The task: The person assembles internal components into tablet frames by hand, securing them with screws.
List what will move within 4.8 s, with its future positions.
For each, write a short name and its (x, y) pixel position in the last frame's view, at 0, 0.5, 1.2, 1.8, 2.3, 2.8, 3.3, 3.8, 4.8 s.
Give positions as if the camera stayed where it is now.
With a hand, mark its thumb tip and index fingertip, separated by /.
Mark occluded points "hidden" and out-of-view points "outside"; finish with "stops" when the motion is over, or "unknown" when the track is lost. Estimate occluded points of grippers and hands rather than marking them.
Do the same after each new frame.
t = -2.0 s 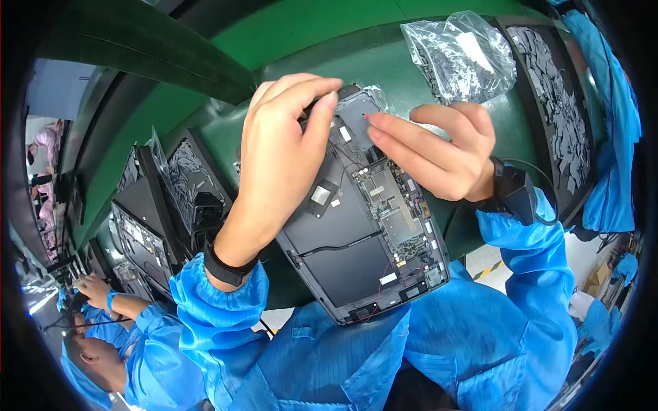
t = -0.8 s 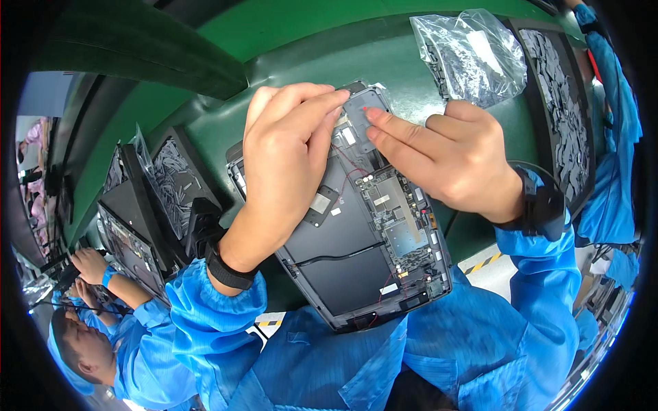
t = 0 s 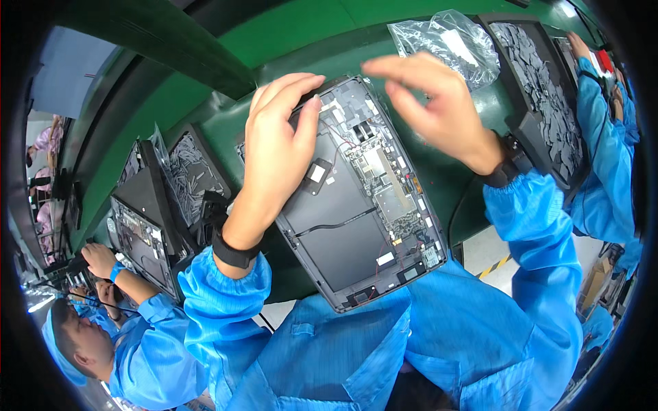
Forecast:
open gray tablet frame: (344, 195) (342, 189) (349, 186) (351, 13) (296, 8) (277, 18) stops
open gray tablet frame: hidden outside outside outside outside outside outside (465, 13) (342, 199)
left hand: (312, 104)/(319, 81) (288, 230)/(268, 198) (288, 214)/(296, 181) (294, 64)/(307, 53) (209, 174)/(213, 149) (204, 182)/(211, 159) (242, 148)/(244, 123) (415, 44)/(407, 52) (265, 210)/(254, 193)
right hand: (385, 99)/(369, 69) (390, 113)/(386, 74) (425, 164)/(403, 112) (429, 48)/(419, 19) outside outside outside (534, 95)/(522, 74) (384, 112)/(386, 102)

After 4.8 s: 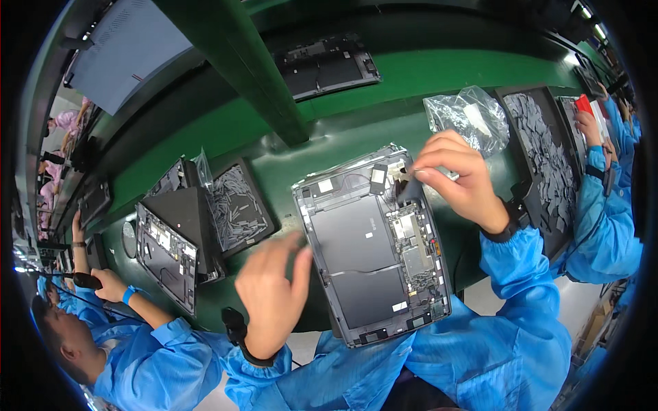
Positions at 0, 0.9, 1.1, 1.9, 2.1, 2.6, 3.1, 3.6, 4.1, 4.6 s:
gray plastic cover plate: (409, 190) (385, 179) stops
small dark button piece: hidden hidden hidden (431, 159) (430, 163) (398, 162) (394, 156) (390, 155) hidden hidden
thin gray strip: hidden hidden hidden hidden (242, 211) (344, 226) (337, 225) (328, 219) (333, 208) (376, 198)
left hand: (306, 253)/(298, 237) (330, 229)/(323, 223) (255, 229)/(254, 226) (242, 227)/(240, 226) (241, 220)/(241, 217) (333, 227)/(341, 213) (335, 229)/(341, 212) (326, 225)/(332, 202) (329, 217)/(324, 182) (363, 209)/(353, 163)
right hand: (415, 181)/(417, 173) (440, 137)/(439, 131) (443, 137)/(443, 129) (436, 156)/(425, 153) (435, 159)/(423, 155) (410, 163)/(409, 156) (411, 174)/(401, 158) (412, 170)/(398, 153) (397, 181)/(402, 167) (398, 196)/(398, 187)

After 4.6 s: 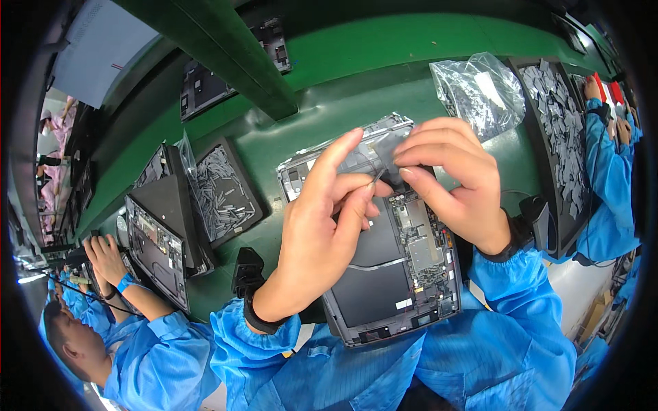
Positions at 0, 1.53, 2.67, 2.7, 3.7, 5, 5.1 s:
thin gray strip: (379, 175) hidden hidden hidden (391, 122) hidden hidden
left hand: (364, 188)/(351, 132) (392, 180)/(377, 142) (404, 195)/(407, 142) (403, 196)/(406, 143) (379, 138)/(381, 128) (366, 141)/(372, 128) (367, 141)/(373, 128)
right hand: (407, 173)/(406, 162) (422, 137)/(428, 131) (435, 133)/(445, 127) (435, 132)/(444, 126) (410, 133)/(417, 129) (433, 188)/(422, 168) (436, 187)/(424, 165)

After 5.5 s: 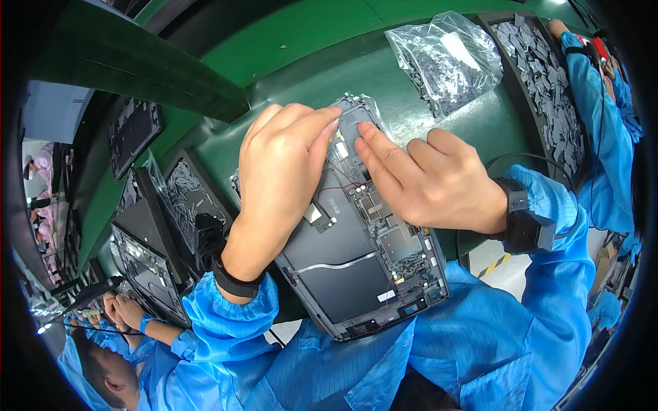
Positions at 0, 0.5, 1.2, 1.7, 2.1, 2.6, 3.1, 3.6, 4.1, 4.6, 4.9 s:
open gray tablet frame: (344, 223) (344, 223) (338, 232) (365, 99) outside (262, 11) stops
open gray tablet frame: hidden hidden outside outside outside outside outside outside outside (367, 224) (351, 239)
gray plastic cover plate: hidden hidden hidden hidden hidden hidden hidden hidden hidden (325, 93) (369, 146)
left hand: (327, 128)/(333, 110) (329, 137)/(338, 117) (294, 288)/(269, 248) (308, 143)/(267, 97) (224, 208)/(206, 175) (232, 216)/(213, 195) (227, 212)/(218, 195) (243, 208)/(241, 185) (408, 73)/(385, 62) (235, 205)/(288, 179) (262, 201)/(292, 182)
right hand: (392, 162)/(381, 142) (393, 179)/(378, 150) (414, 226)/(400, 178) (479, 164)/(455, 119) outside outside outside outside (556, 67)/(540, 41) (525, 213)/(531, 189) (400, 177)/(373, 149)

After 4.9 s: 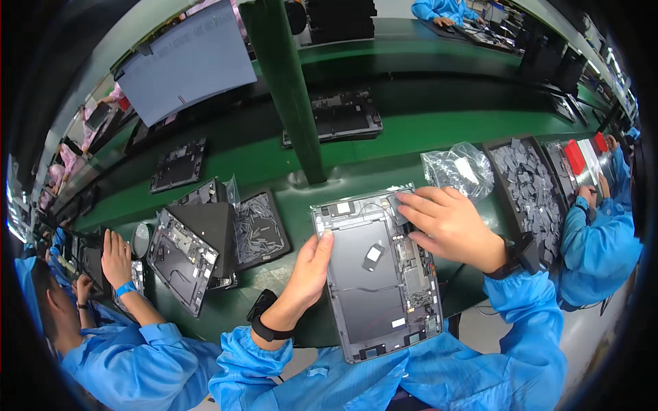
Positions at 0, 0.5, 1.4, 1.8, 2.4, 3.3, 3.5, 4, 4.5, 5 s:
gray plastic cover plate: (402, 213) (393, 231) (395, 259) stops
small dark button piece: hidden hidden hidden (429, 174) (399, 192) (403, 194) hidden hidden hidden hidden
thin gray strip: hidden hidden hidden (346, 237) (361, 240) (359, 231) (367, 222) (382, 201) (387, 190) (388, 189)
left hand: (328, 231)/(344, 232) (285, 238)/(285, 231) (260, 232)/(259, 231) (336, 238)/(340, 227) (353, 243)/(353, 232) (352, 231)/(349, 224) (354, 213)/(361, 209) (370, 206)/(376, 194) (379, 193)/(380, 185) (378, 193)/(379, 185)
right hand: (417, 231)/(407, 207) (417, 245)/(406, 228) (436, 185)/(437, 182) (432, 177)/(429, 175) (408, 190)/(410, 184) (405, 200)/(398, 187) (409, 203)/(403, 194) (395, 209)/(393, 198) (403, 196)/(407, 190) (408, 196)/(409, 189)

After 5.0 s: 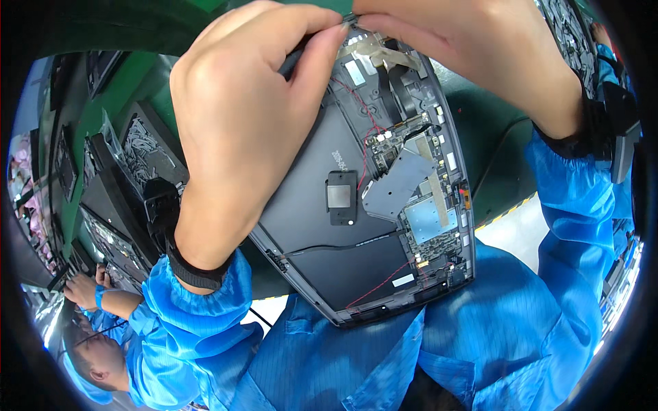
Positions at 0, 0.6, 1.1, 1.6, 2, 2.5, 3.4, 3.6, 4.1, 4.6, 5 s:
open gray tablet frame: (347, 183) (347, 183) (347, 183) (347, 183) (347, 183) (347, 183) (347, 183) (347, 183) (347, 183) (359, 203) (465, 35)
gray plastic cover plate: (397, 185) (397, 185) (397, 185) (395, 181) (411, 111) (376, 38) (371, 38) (370, 42) (374, 49) (409, 23) hidden
left hand: (324, 32)/(323, 14) (329, 44)/(324, 36) (320, 73)/(322, 37) (367, 213)/(367, 190) (379, 91)/(378, 51) outside (327, 48)/(345, 14) (327, 53)/(344, 23) (233, 214)/(177, 167) (292, 304)/(256, 222) (441, 60)/outside
right hand: (409, 31)/(410, 16) (381, 26)/(393, 13) (402, 44)/outside (426, 198)/(430, 181) (441, 138)/(454, 92) (434, 111)/(419, 78) (424, 109)/(410, 77) (419, 119)/(412, 94) (472, 163)/(472, 91) (504, 209)/(469, 118) (599, 159)/(564, 93)

